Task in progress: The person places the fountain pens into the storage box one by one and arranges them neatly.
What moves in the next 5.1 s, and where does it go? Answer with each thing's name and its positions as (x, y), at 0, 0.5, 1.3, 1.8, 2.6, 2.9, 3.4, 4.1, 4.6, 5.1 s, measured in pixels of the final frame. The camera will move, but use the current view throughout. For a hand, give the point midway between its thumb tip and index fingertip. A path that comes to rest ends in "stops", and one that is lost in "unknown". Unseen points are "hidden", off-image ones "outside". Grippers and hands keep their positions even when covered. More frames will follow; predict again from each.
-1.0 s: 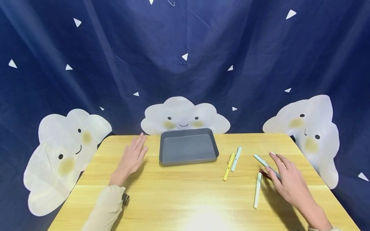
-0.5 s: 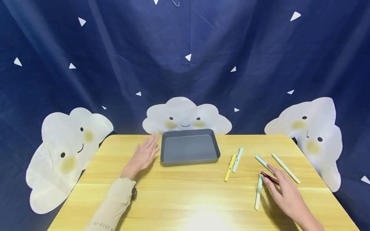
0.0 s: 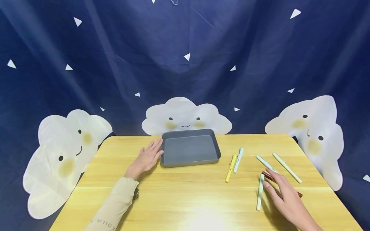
gray rectangular storage tray: (190, 148) (191, 149) (188, 161) (190, 169) (193, 173) stops
pale green fountain pen: (260, 192) (260, 192) (260, 192) (260, 192) (260, 192) (260, 191) (265, 193) (266, 186) (260, 176) (253, 171)
left hand: (161, 146) (162, 147) (158, 158) (158, 167) stops
right hand: (265, 176) (267, 178) (267, 177) (262, 182) (256, 188) (255, 189) (262, 192) (261, 186) (259, 178) (251, 174)

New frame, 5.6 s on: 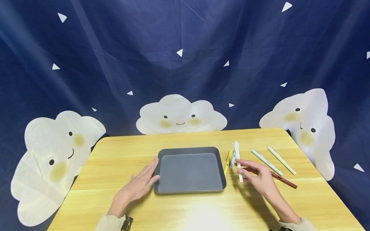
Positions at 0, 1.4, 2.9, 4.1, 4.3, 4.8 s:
pale green fountain pen: (239, 162) (210, 155) (176, 167) (172, 168) stops
right hand: (236, 165) (208, 160) (174, 172) (169, 173) stops

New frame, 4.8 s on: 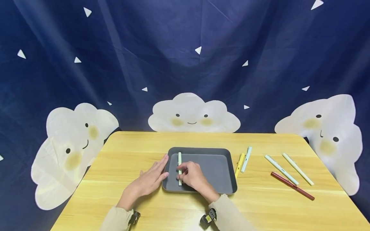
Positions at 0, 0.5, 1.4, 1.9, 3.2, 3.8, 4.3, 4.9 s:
right hand: (175, 173) (175, 173) (177, 170) (186, 172) (225, 153) (241, 151) (245, 156) (245, 161)

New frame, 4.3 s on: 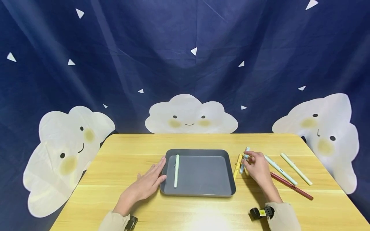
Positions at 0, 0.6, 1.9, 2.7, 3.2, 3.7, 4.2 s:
light blue fountain pen: (245, 160) (245, 160) (247, 160) (248, 160) (248, 154) (244, 153) (242, 151)
right hand: (243, 157) (243, 161) (243, 165) (244, 166) (244, 159) (241, 156) (238, 154)

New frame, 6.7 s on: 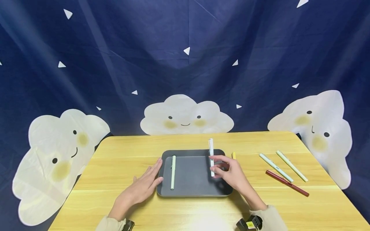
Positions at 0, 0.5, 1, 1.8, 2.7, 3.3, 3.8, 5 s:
light blue fountain pen: (212, 157) (207, 159) (203, 164) (193, 166) (186, 170) (183, 172) stops
right hand: (209, 165) (204, 167) (200, 171) (190, 174) (184, 177) (183, 178) (180, 178) (181, 175)

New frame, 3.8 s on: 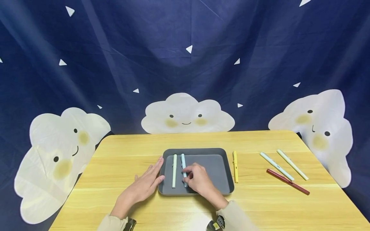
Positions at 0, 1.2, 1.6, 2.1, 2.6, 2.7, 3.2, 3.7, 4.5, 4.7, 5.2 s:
right hand: (181, 177) (182, 174) (188, 173) (198, 174) (212, 172) (214, 171) (230, 163) (232, 167) (232, 172) stops

